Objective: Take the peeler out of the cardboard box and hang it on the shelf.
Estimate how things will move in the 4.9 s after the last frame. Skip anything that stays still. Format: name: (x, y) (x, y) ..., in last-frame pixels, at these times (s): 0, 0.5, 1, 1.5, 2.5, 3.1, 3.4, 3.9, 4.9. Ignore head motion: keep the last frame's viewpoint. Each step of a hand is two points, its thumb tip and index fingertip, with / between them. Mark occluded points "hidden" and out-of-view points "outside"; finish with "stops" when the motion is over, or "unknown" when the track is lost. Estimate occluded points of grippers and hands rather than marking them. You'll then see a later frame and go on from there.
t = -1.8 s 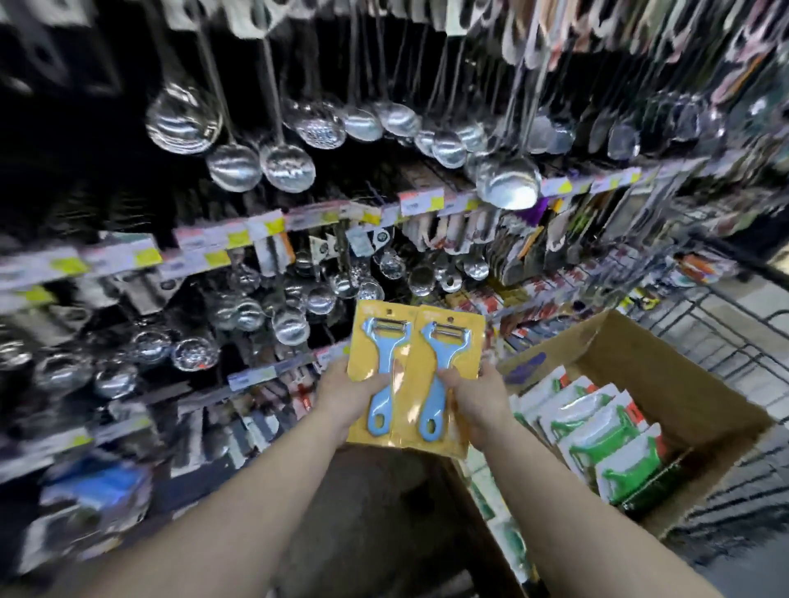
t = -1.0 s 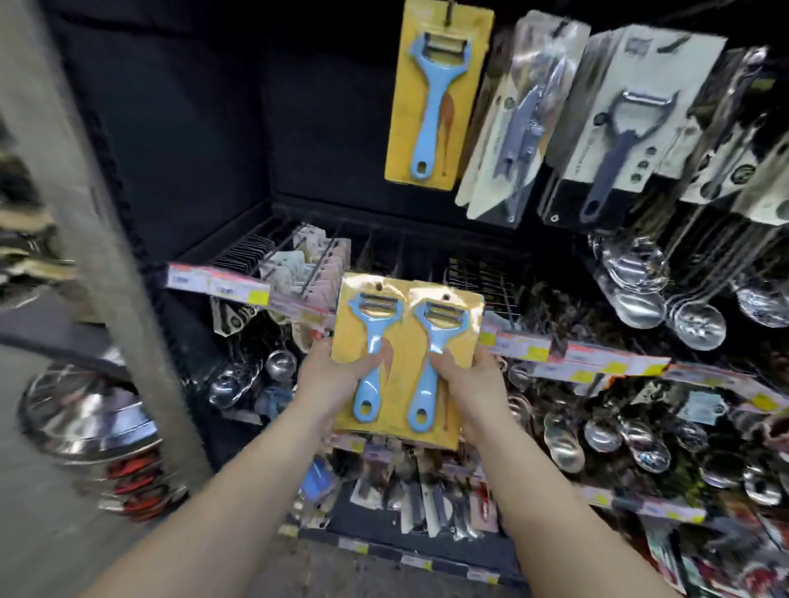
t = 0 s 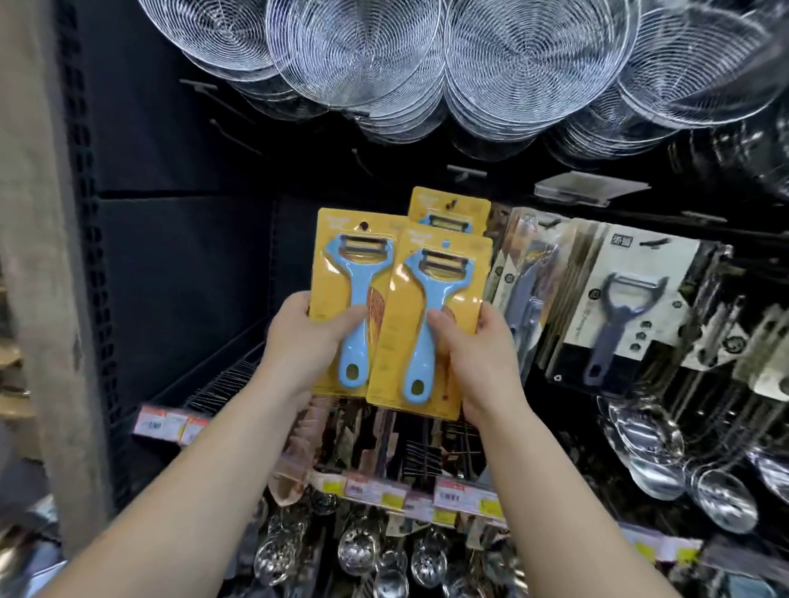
blue peeler on yellow card: (430, 323) (447, 280) (441, 280) (438, 273) (452, 276) hidden hidden hidden hidden
blue peeler on yellow card: (356, 303) (352, 284) (340, 296) (322, 306) (425, 292) (437, 280) (437, 273) stops
left hand: (360, 302)/(352, 302) (358, 284)/(350, 282) (344, 295)/(336, 294) (326, 306)/(316, 305) (425, 291)/(412, 286) (434, 280)/(433, 283) (429, 331)/(414, 303) (438, 328)/(410, 301) outside
right hand: (431, 308)/(441, 302) (443, 264)/(457, 258) (443, 261)/(452, 260) (435, 260)/(449, 262) (433, 320)/(466, 278) (442, 296)/(472, 262) (442, 301)/(488, 259) (439, 297)/(486, 259) outside

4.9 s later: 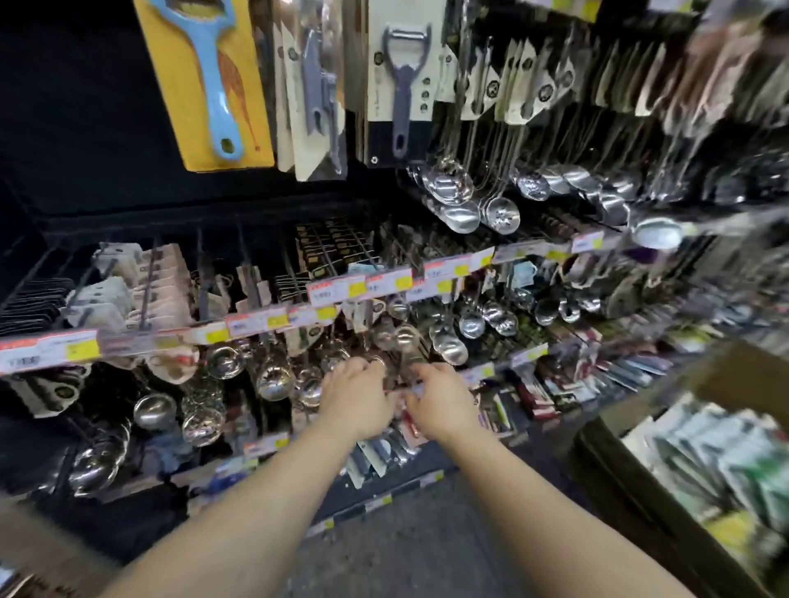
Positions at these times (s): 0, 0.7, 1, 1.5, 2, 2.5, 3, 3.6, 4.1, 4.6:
blue peeler on yellow card: hidden (735, 533) (735, 533) (735, 533) (743, 530) (740, 528) (784, 499) outside outside outside
blue peeler on yellow card: hidden (761, 549) (761, 549) (761, 549) (761, 549) (761, 549) (761, 549) (761, 549) (752, 539) (732, 477)
left hand: (398, 388)/(382, 371) (750, 549)/(714, 517) (786, 559)/(743, 528) (765, 531)/(732, 509) (761, 555)/(735, 535) (749, 544)/(742, 537) (760, 483)/(766, 486) (743, 516)/(718, 501) (727, 529)/(714, 530) (707, 474)/(714, 477)
right hand: (408, 390)/(410, 373) (769, 562)/(762, 547) outside outside outside outside outside outside outside outside

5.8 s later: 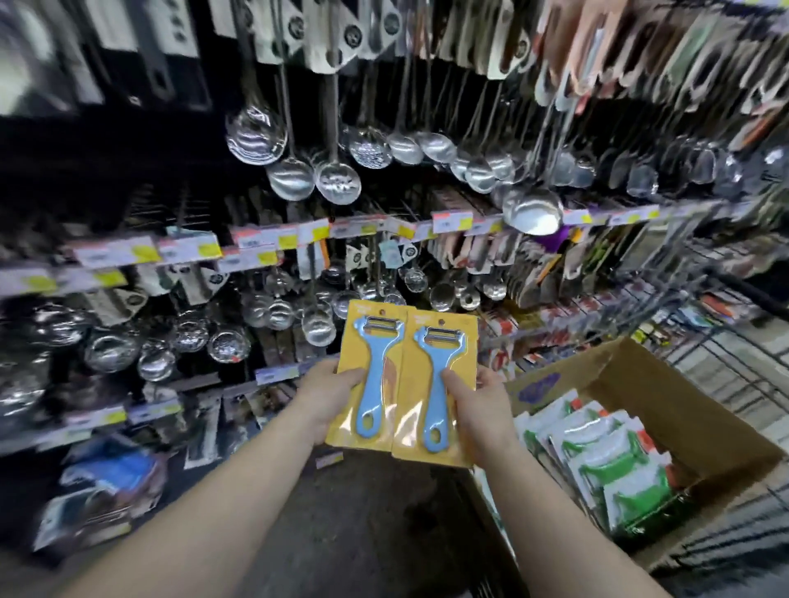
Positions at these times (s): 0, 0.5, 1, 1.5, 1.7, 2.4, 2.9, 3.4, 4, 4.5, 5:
blue peeler on yellow card: (438, 387) (197, 301) outside outside outside outside outside outside outside hidden hidden
blue peeler on yellow card: (372, 375) (88, 312) outside outside outside outside outside outside outside outside outside
left hand: (365, 375)/(373, 376) (103, 311)/(115, 317) outside outside outside outside outside outside outside outside outside
right hand: (443, 371)/(451, 372) (197, 282)/(209, 278) outside outside outside outside outside outside outside outside outside

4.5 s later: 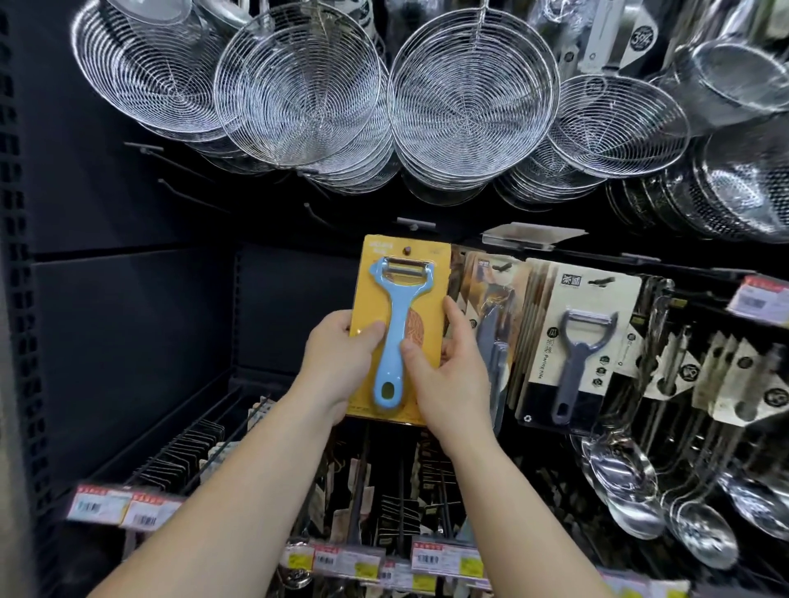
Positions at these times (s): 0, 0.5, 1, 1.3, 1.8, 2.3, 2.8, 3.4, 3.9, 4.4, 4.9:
left hand: (377, 314)/(387, 322) (379, 311)/(382, 315) (367, 360)/(365, 369) (357, 428)/(354, 424) outside outside unknown
right hand: (406, 340)/(445, 294) (401, 333)/(440, 293) (389, 387)/(422, 345) (376, 461)/(407, 414) outside outside unknown

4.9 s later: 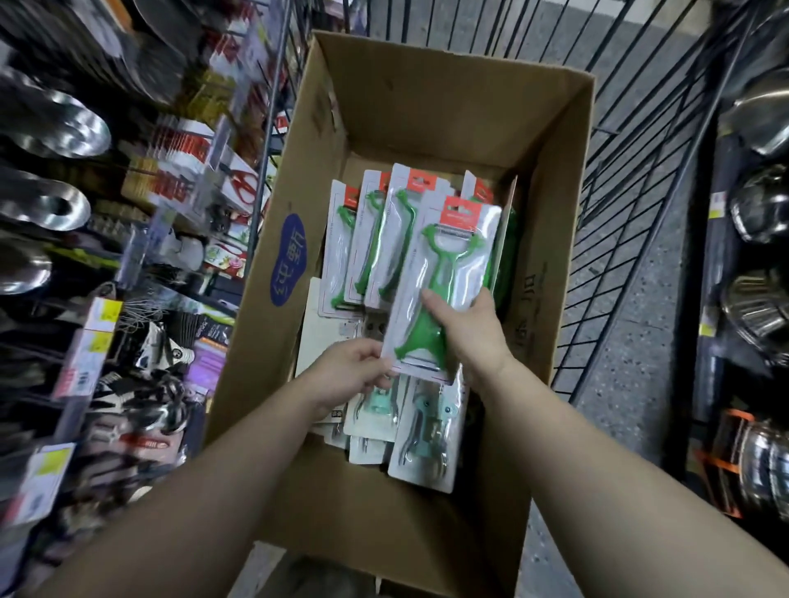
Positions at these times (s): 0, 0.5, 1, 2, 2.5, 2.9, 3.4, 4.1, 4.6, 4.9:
green peeler in white pack: (440, 287) (458, 322) (446, 327) (387, 401) outside hidden hidden hidden hidden hidden
green peeler in white pack: (402, 237) (409, 240) (387, 269) (292, 386) outside hidden hidden hidden hidden hidden
left hand: (390, 361)/(396, 360) (414, 249)/(366, 227) (393, 287)/(352, 269) (310, 446)/(279, 365) outside unknown
right hand: (425, 293)/(453, 287) (441, 318)/(467, 313) (428, 324)/(456, 316) (373, 429)/(388, 387) outside unknown

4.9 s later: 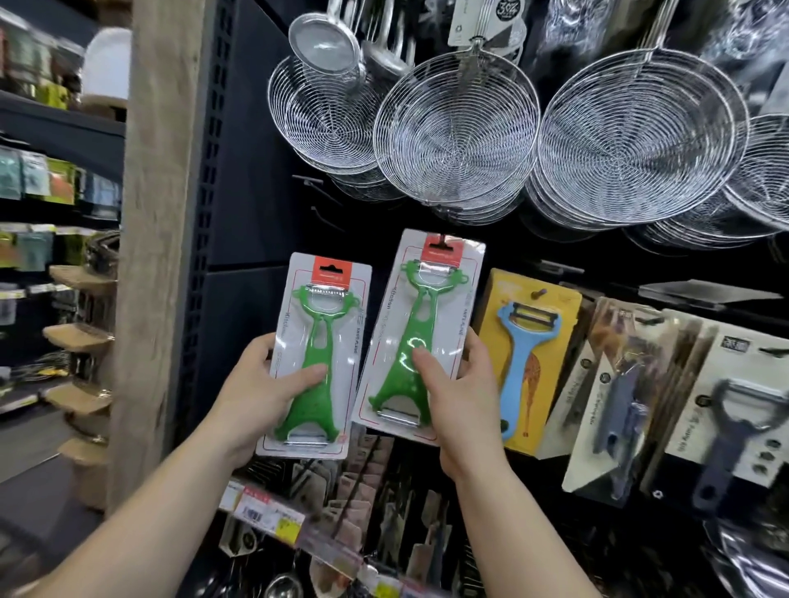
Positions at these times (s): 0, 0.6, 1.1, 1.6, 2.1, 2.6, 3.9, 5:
green peeler in white pack: (419, 335) (427, 326) (439, 317) hidden hidden hidden hidden hidden
green peeler in white pack: (314, 356) (313, 372) (345, 369) (419, 338) (421, 329) (426, 329) (454, 329) hidden
left hand: (324, 369)/(302, 339) (322, 386)/(302, 355) (351, 384)/(334, 350) (421, 349)/(402, 314) (419, 333)/(421, 316) (414, 367)/(410, 359) outside unknown
right hand: (415, 350)/(449, 319) (424, 336)/(472, 324) (360, 411)/(395, 376) (401, 408)/(447, 361) (407, 393)/(446, 348) (412, 377)/(448, 346) outside unknown

